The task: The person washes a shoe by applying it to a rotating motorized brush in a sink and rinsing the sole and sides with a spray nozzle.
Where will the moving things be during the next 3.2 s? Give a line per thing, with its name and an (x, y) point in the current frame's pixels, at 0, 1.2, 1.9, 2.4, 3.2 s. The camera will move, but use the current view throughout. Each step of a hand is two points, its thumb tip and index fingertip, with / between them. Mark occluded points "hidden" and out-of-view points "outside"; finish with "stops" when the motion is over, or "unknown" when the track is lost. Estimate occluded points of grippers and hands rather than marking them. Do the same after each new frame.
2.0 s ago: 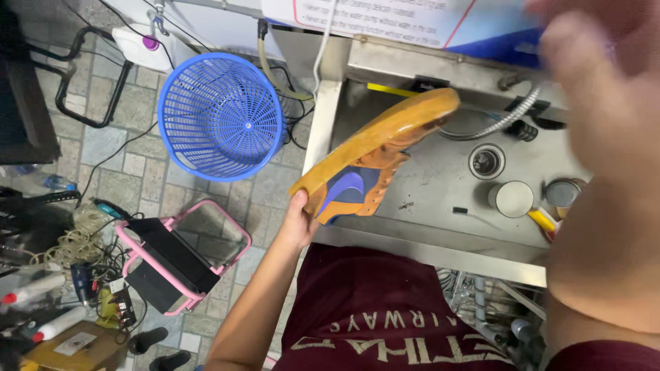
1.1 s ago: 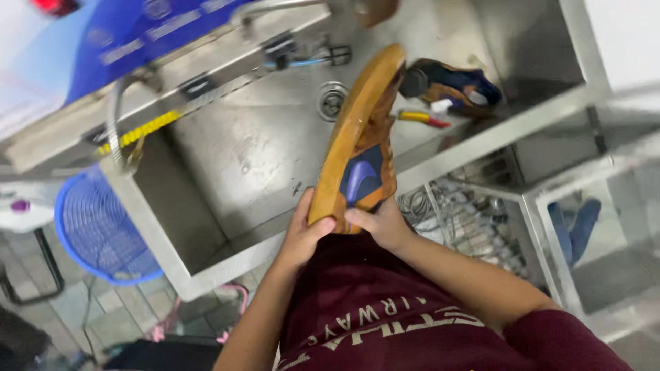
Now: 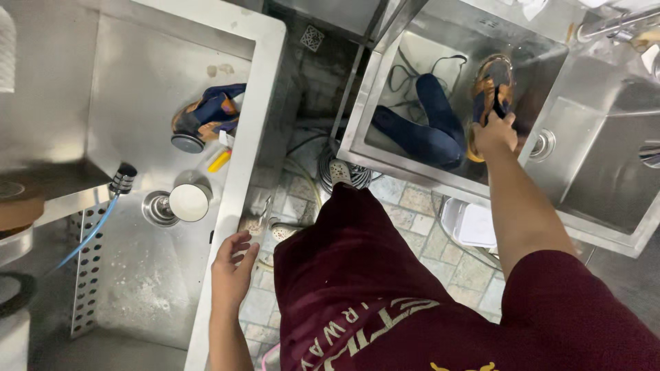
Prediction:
orange and navy sneaker: (492, 103) (408, 156) (39, 284) (47, 256) (53, 234)
white round cup: (190, 202) (190, 202) (126, 228) (116, 270) (14, 307)
left hand: (256, 245)/(247, 232) (186, 277)/(180, 265) (142, 254)/(80, 224) (139, 268)/(94, 249) outside/(20, 226)
right hand: (473, 126)/(491, 112) (416, 182)/(424, 155) (72, 305)/(45, 272) (72, 263)/(45, 250) (108, 234)/(95, 234)

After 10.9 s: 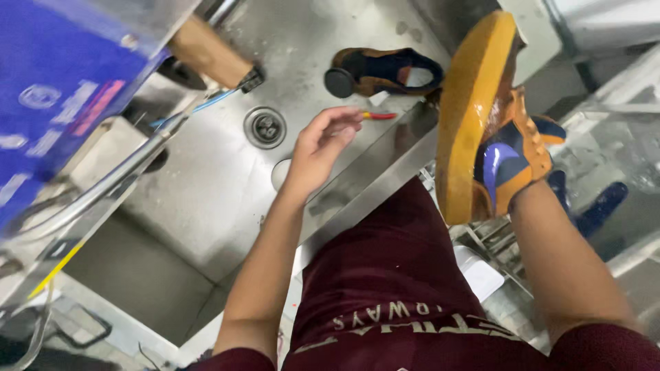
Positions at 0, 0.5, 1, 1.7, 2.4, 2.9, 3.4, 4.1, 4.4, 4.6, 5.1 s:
orange and navy sneaker: hidden (305, 137) (300, 105) (273, 79) (294, 82) (280, 88) (273, 77) (277, 77) (269, 73) (250, 58) (257, 70)
left hand: (347, 133)/(352, 111) (235, 94)/(259, 88) (222, 64)/(249, 61) (223, 59)/(237, 57) (247, 59)/(255, 55) (229, 66)/(243, 57) (220, 51)/(242, 45) (246, 60)/(255, 53) (239, 71)/(215, 56) (247, 99)/(188, 57) (238, 82)/(219, 44)

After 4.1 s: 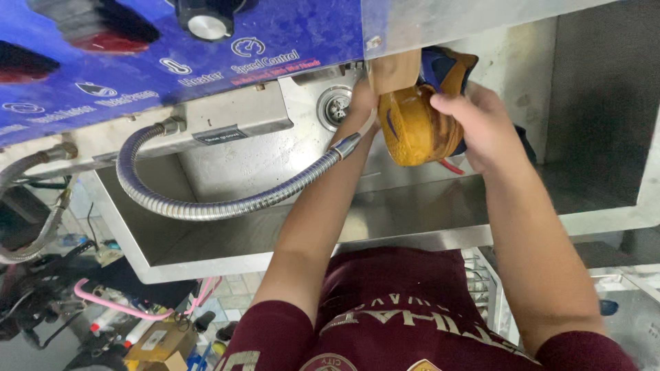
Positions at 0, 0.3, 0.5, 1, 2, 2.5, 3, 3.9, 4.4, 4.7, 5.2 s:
orange and navy sneaker: (423, 106) (430, 106) (434, 92) (425, 101) (430, 113) (425, 114) (431, 138) (427, 145) stops
left hand: (386, 62)/(396, 59) (389, 80)/(374, 53) (395, 120)/(377, 60) (387, 94)/(396, 52) (422, 147)/(411, 85) (421, 155)/(414, 103) (436, 161)/(437, 148) (434, 121)/(436, 105) (440, 115)/(435, 99) (439, 125)/(426, 106) (441, 149)/(415, 117)
right hand: (441, 102)/(430, 80) (444, 136)/(447, 96) (448, 118)/(450, 78) (438, 103)/(435, 74) (462, 99)/(447, 88) (439, 110)/(432, 96) (447, 87)/(437, 81) (448, 57)/(427, 51) (437, 44)/(419, 43) (439, 54)/(422, 51) (441, 69)/(424, 62)

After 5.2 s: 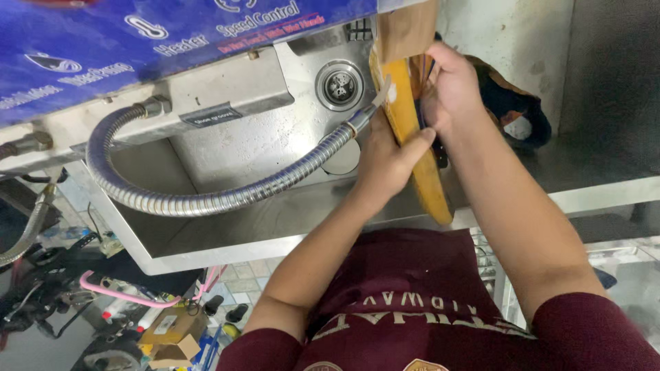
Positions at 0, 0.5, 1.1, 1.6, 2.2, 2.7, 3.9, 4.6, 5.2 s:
orange and navy sneaker: (415, 122) (414, 119) (417, 122) (469, 206) (523, 240) (467, 103) (452, 70) (454, 72) (489, 79)
left hand: (426, 126)/(399, 93) (422, 114)/(406, 92) (426, 140)/(407, 110) (445, 247)/(435, 202) (486, 284)/(495, 217) (470, 142)/(440, 68) (472, 88)/(438, 36) (475, 88)/(452, 45) (475, 128)/(454, 52)
right hand: (425, 39)/(406, 32) (425, 31)/(407, 26) (431, 47)/(410, 42) (482, 236)/(474, 207) (527, 290)/(529, 245) (467, 118)/(470, 90) (459, 54)/(459, 34) (462, 54)/(461, 34) (494, 110)/(494, 75)

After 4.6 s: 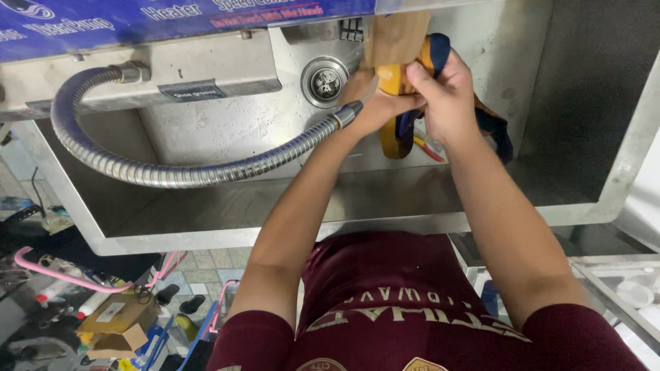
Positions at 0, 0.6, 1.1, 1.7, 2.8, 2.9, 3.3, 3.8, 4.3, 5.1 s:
orange and navy sneaker: (406, 88) (435, 98) (444, 127) (419, 121) (416, 120) (418, 119) (394, 93) (400, 90) (458, 115) (622, 305)
left hand: (425, 105)/(408, 61) (421, 144)/(405, 68) (428, 170)/(417, 100) (405, 92)/(399, 64) (374, 59)/(396, 47) (375, 65)/(396, 52) (355, 21)/(374, 18) (356, 12)/(377, 10) (417, 54)/(452, 59) (574, 194)/(580, 179)
right hand: (412, 71)/(413, 52) (437, 128)/(439, 95) (448, 160)/(475, 117) (424, 183)/(440, 118) (405, 172)/(433, 118) (405, 173)/(434, 119) (392, 110)/(416, 67) (392, 105)/(424, 50) (476, 159)/(508, 98) (593, 307)/(639, 310)

